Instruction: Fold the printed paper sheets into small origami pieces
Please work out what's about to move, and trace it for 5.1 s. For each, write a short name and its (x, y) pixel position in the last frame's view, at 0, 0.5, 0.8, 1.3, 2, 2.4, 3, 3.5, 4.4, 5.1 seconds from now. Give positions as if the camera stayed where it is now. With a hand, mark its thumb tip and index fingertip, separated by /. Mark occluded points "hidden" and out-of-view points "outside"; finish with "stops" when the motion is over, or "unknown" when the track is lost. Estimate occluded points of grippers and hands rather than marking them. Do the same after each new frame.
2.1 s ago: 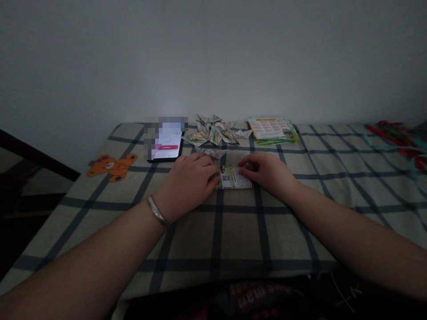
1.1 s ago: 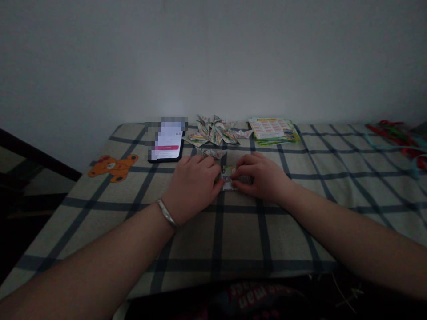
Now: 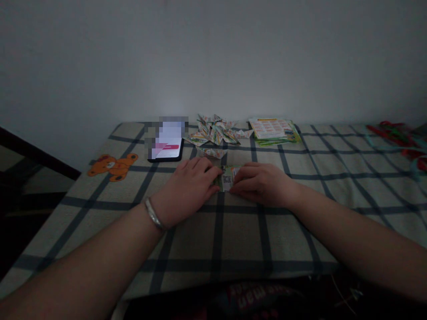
left hand: (216, 187)/(219, 176) (220, 189)/(228, 194) (216, 190)/(225, 194) (218, 190)/(223, 195) (213, 189)/(218, 197) (211, 190)/(215, 197) (207, 187)/(211, 197) (211, 190)/(212, 194) (227, 183)/(225, 185) (221, 179)/(220, 181)
right hand: (237, 193)/(231, 193) (237, 193)/(231, 193) (237, 194)/(231, 194) (238, 193)/(231, 194) (246, 194)/(240, 196) (256, 193)/(247, 196) (266, 193)/(256, 197) (258, 191)/(258, 191) (239, 184)/(239, 184) (245, 183)/(244, 185)

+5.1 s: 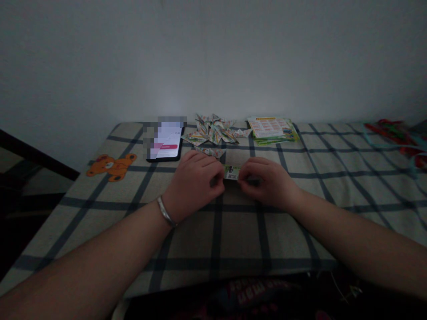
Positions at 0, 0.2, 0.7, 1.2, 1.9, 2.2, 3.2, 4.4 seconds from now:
small green and white printed paper sheet: (231, 172) (232, 170) (234, 173) (235, 174) (231, 177) (230, 177) (237, 185) (233, 187)
left hand: (219, 179)/(218, 180) (215, 174)/(214, 178) (229, 181)/(224, 182) (225, 182)/(223, 184) (212, 190)/(214, 192) (212, 187)/(212, 188) (218, 191)/(219, 192) (218, 196)/(225, 194)
right hand: (244, 182)/(242, 184) (249, 177)/(247, 179) (248, 179)/(245, 179) (249, 180)/(246, 181) (251, 182)/(249, 182) (247, 186)/(248, 187) (254, 198)/(249, 200) (243, 193)/(229, 189)

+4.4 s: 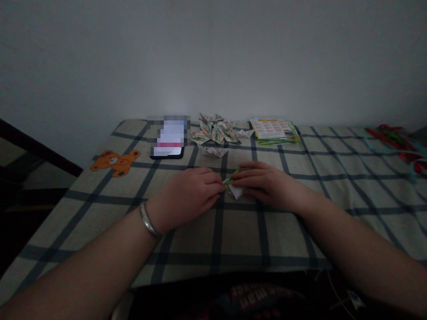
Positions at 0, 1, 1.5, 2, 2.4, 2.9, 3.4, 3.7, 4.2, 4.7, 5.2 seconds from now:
left hand: (220, 194)/(226, 192) (217, 195)/(223, 194) (218, 195)/(229, 190) (217, 196)/(230, 191) (218, 197)/(230, 191) (218, 198)/(231, 189) (219, 199)/(231, 177) (219, 200)/(231, 198) (217, 200)/(233, 198) (215, 200)/(236, 197) (212, 200)/(234, 199)
right hand: (245, 192)/(231, 187) (242, 183)/(232, 178) (244, 182)/(237, 176) (247, 178)/(238, 173) (241, 174)/(241, 173) (245, 172)/(242, 173) (242, 185)/(245, 178) (248, 191)/(247, 190) (248, 197)/(242, 197) (247, 189)/(242, 190) (240, 178)/(240, 178)

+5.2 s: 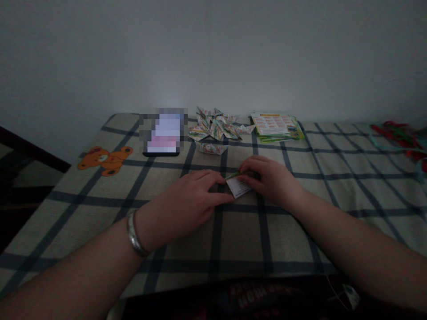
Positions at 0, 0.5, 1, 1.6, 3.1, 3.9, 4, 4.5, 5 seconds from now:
left hand: (211, 201)/(234, 201) (215, 203)/(235, 201) (217, 195)/(231, 186) (217, 196)/(231, 189) (220, 199)/(236, 188) (219, 200)/(235, 189) (219, 200)/(235, 188) (223, 203)/(237, 188) (222, 206)/(239, 192)
right hand: (241, 178)/(241, 177) (239, 177)/(240, 176) (238, 178)/(238, 177) (237, 176)/(238, 175) (248, 188)/(246, 185) (250, 188)/(249, 184) (250, 188)/(247, 182) (250, 187)/(244, 179) (249, 192)/(240, 195)

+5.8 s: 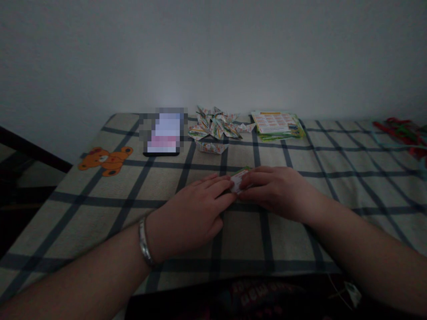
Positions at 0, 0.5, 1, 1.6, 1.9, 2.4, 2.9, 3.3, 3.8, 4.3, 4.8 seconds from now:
small green and white printed paper sheet: (240, 180) (238, 182) (241, 182) (243, 182) (243, 182) (242, 181) (242, 183) (244, 184) (248, 176) (241, 170) (234, 172)
left hand: (217, 213)/(237, 198) (215, 208)/(233, 203) (216, 207)/(237, 200) (213, 207)/(236, 201) (219, 205)/(235, 201) (218, 201)/(236, 200) (219, 201)/(236, 201) (219, 200)/(236, 200) (220, 195)/(231, 198) (214, 185)/(236, 175) (215, 182)/(228, 176)
right hand: (248, 198)/(237, 200) (248, 198)/(237, 199) (258, 192)/(247, 195) (265, 184)/(259, 189) (267, 185)/(259, 189) (268, 179)/(266, 183) (249, 182)/(239, 165) (248, 189)/(241, 171) (252, 176)/(250, 176) (247, 177)/(243, 178) (247, 181)/(244, 183)

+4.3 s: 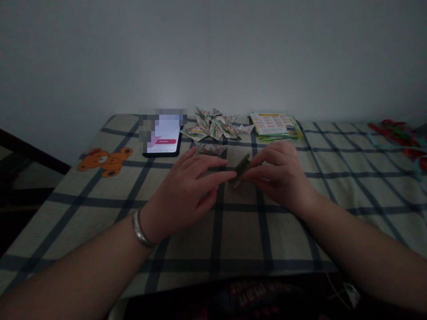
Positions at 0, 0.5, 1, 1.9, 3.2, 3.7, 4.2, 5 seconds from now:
small green and white printed paper sheet: (240, 171) (233, 173) (232, 175) stops
left hand: (213, 185)/(235, 176) (214, 182)/(227, 177) (214, 179)/(225, 176) (219, 194)/(230, 192) (226, 201)/(236, 195) (227, 201)/(238, 190) (228, 205)/(237, 191) (228, 205)/(238, 190)
right hand: (246, 177)/(241, 179) (246, 182)/(243, 184) (246, 195)/(237, 191) (246, 188)/(240, 189) (241, 173)/(246, 177) (240, 172)/(244, 175) (241, 171)/(243, 173) (244, 181)/(240, 180)

